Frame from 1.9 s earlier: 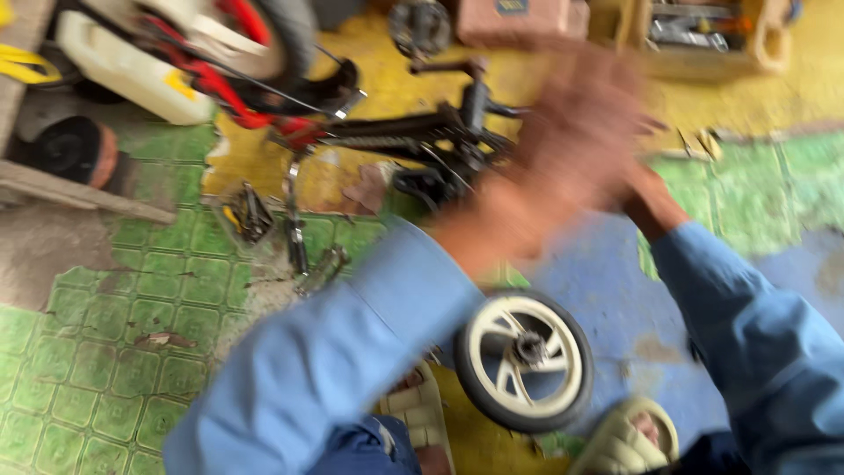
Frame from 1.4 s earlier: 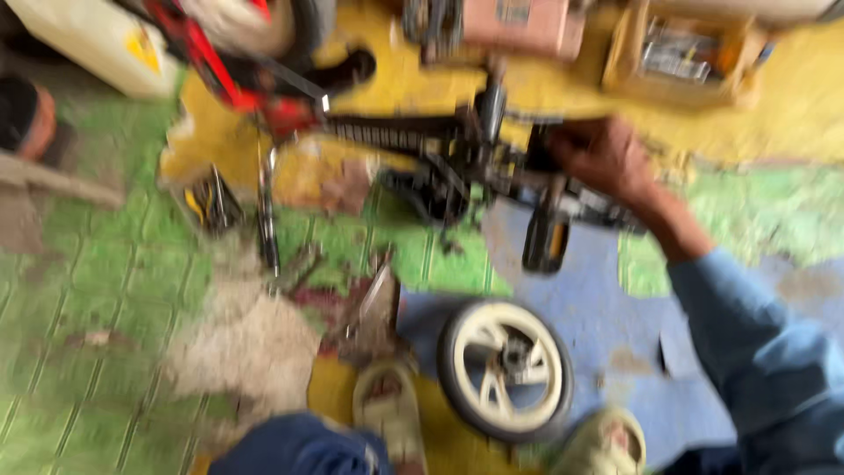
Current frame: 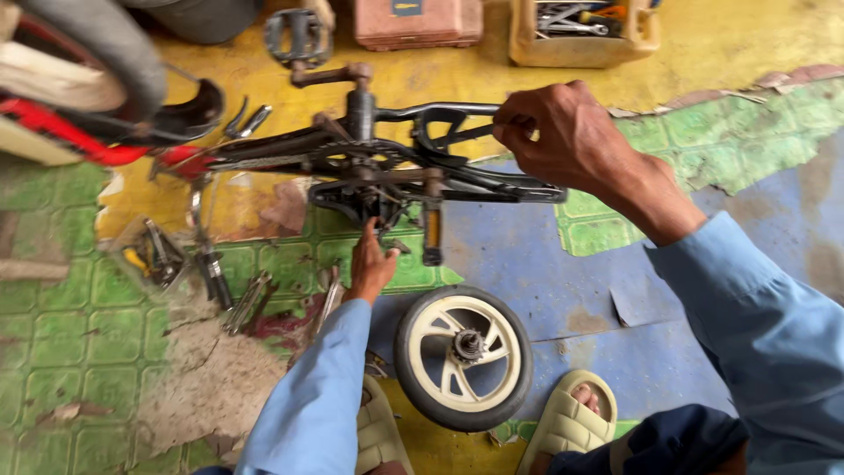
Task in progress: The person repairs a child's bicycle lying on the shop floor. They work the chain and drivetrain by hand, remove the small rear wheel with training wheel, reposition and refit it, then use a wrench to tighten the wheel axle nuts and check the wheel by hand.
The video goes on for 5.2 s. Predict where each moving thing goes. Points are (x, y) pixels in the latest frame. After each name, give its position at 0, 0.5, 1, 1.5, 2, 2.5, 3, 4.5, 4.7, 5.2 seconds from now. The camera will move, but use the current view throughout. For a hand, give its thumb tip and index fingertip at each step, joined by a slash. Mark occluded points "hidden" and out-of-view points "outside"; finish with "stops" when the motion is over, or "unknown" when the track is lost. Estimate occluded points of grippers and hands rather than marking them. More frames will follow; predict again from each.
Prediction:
black brake caliper: (390, 237) (420, 237) (444, 240) (426, 254) (406, 250) (396, 265) (401, 263) (400, 259) (407, 256) (417, 250)
bicycle chain: (396, 169) (396, 169) (396, 169) (396, 169) (396, 169) (396, 169) (396, 169) (412, 177) (415, 181) (466, 196)
left hand: (399, 239)/(370, 203) (401, 237)/(396, 212) (427, 235)/(424, 234) (404, 240)/(408, 228) (412, 241)/(412, 224) (401, 254)/(412, 243) (405, 253)/(418, 242) (409, 244)/(414, 232) (407, 245)/(412, 233) (407, 240)/(409, 222)
right hand: (500, 125)/(503, 122) (494, 135)/(493, 137) (510, 118)/(511, 118) (511, 149)/(510, 157) (501, 254)/(487, 247) (493, 250)/(457, 227) (483, 237)/(462, 208) (501, 207)/(512, 203) (505, 187)/(516, 185) (482, 169)/(509, 169)

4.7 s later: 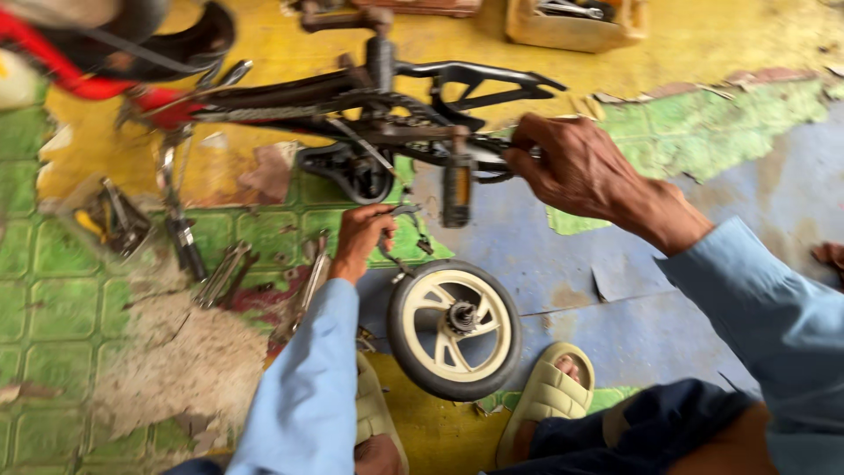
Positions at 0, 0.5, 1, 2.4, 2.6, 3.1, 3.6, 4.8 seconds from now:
black brake caliper: (404, 227) (403, 222) (418, 224) (423, 212) (422, 213) (429, 215) (430, 215) (446, 202)
bicycle chain: (442, 136) (495, 153) (484, 132) (501, 150) (505, 139) (507, 132) (499, 139) (555, 111)
left hand: (396, 220)/(400, 207) (395, 214)/(396, 197) (400, 206)/(407, 194) (407, 201)/(402, 204) (407, 204)/(403, 205) (414, 202)/(413, 202) (415, 200)/(414, 200) (435, 179)/(422, 174)
right hand: (515, 155)/(526, 153) (500, 132)/(523, 135) (490, 126)/(513, 125) (555, 183)/(565, 183) (578, 166)/(589, 161) (576, 150)/(586, 142) (573, 169)/(575, 158) (622, 112)/(618, 103)

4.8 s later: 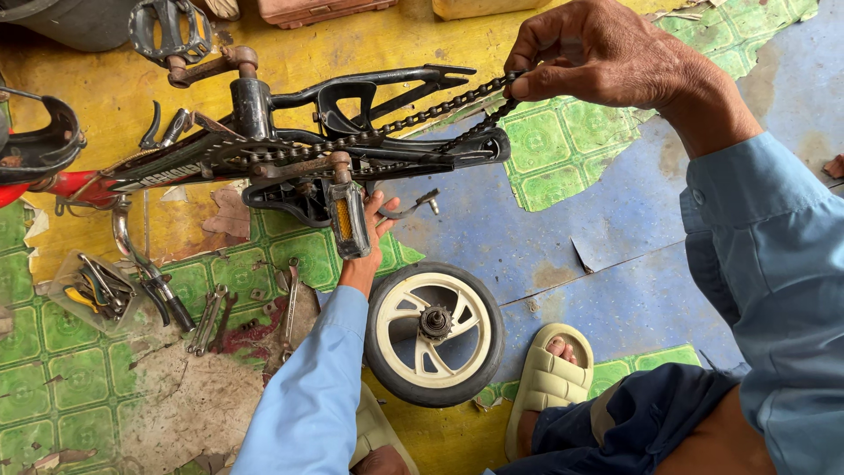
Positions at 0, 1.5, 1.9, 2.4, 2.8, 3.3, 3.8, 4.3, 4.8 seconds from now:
black brake caliper: (401, 208) (404, 189) (404, 193) (399, 205) (397, 210) (393, 214) stops
bicycle chain: (415, 125) (414, 130) (415, 131) (398, 145) (398, 147) (398, 145) (402, 134) (395, 120) (393, 120)
left hand: (382, 188)/(371, 185) (376, 172)/(373, 162) (364, 181)/(373, 175) (358, 198)/(370, 190) (357, 203)/(374, 196) (358, 204)/(372, 198) (362, 199)/(374, 200) (359, 199)/(371, 203) (364, 206)/(375, 205)
right hand: (517, 95)/(516, 83) (496, 106)/(496, 91) (490, 107)/(492, 90) (488, 128)/(488, 117) (489, 141)/(492, 130) (490, 136)/(491, 125) (496, 94)/(497, 82) (467, 50)/(468, 42) (465, 30)/(463, 21)

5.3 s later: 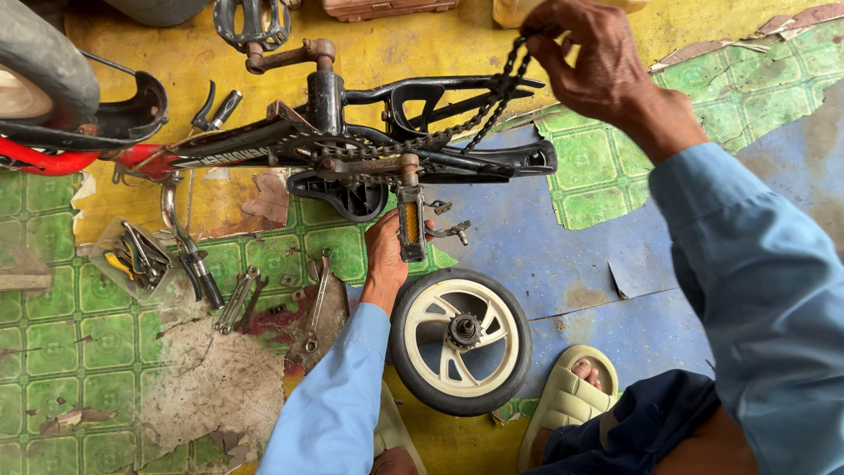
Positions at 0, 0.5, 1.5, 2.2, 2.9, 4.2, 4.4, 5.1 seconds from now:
black brake caliper: (435, 224) (436, 218) (440, 213) (413, 222) (442, 221) (434, 202) stops
bicycle chain: (451, 132) (460, 147) (461, 156) (452, 153) stops
left hand: (405, 209)/(417, 204) (403, 197)/(415, 202) (408, 188)/(421, 191) (402, 203)/(405, 192) (423, 214)/(412, 185) (420, 190)/(421, 187) (422, 189)/(423, 189) (417, 203)/(420, 189)
right hand: (534, 37)/(531, 34) (572, 130)/(564, 124) (574, 149)/(570, 138) (565, 141)/(564, 133) (563, 139)/(561, 131) (560, 138)/(557, 128) (562, 136)/(556, 127) (557, 147)/(553, 137)

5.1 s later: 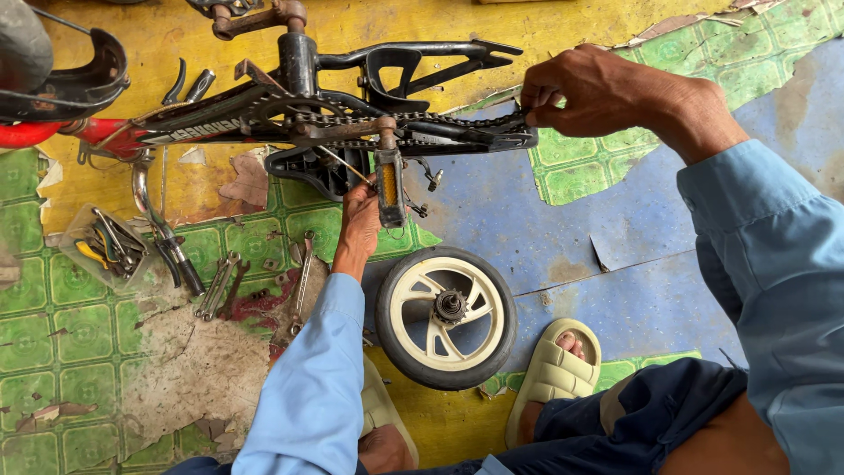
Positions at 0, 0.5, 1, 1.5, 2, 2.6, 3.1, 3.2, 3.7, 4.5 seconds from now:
black brake caliper: (414, 182) (413, 185) (416, 184) (399, 198) stops
bicycle chain: (433, 119) (421, 119) (419, 117) (359, 119) stops
left hand: (399, 180)/(401, 166) (397, 184)/(397, 163) (396, 188)/(399, 167) (403, 200)/(396, 172) stops
right hand: (536, 116)/(533, 106) (516, 117)/(511, 113) (508, 118)/(505, 112) (482, 231)/(503, 231) (386, 174)/(400, 194) (388, 172)/(399, 185) (376, 165)/(386, 169) (376, 163)/(383, 167) (377, 176)/(381, 175) (379, 173)/(383, 169)

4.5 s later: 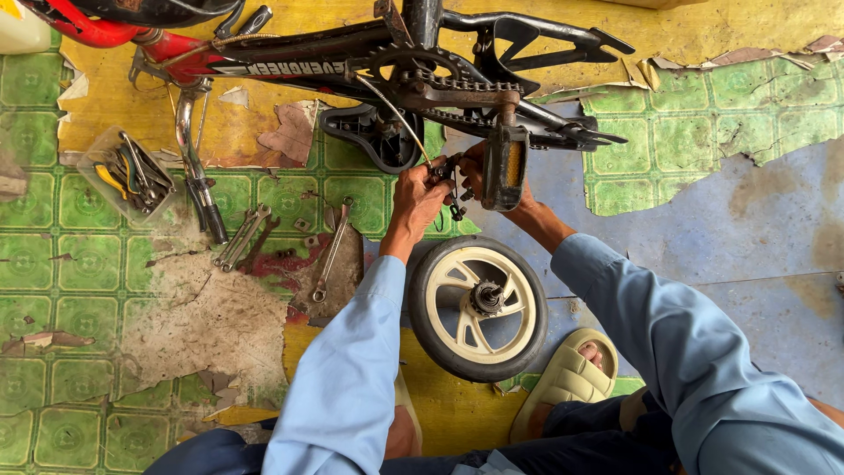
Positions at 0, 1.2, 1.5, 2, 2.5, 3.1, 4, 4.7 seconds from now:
black brake caliper: (450, 179) (451, 178) (447, 178) (449, 178) (459, 169) (468, 151) stops
left hand: (453, 181)/(449, 154) (453, 180)/(452, 152) (453, 179)/(452, 151) (453, 178)/(452, 149) (468, 167)/(462, 139) (477, 142)/(463, 119) (476, 139)/(456, 112) (483, 144)/(461, 111)
right hand: (445, 149)/(448, 145) (445, 151)/(449, 140) (448, 148)/(459, 154) (450, 153)/(455, 149) (469, 163)/(471, 156) (501, 167)/(505, 164) (512, 188)/(516, 169) (535, 188)/(525, 154)

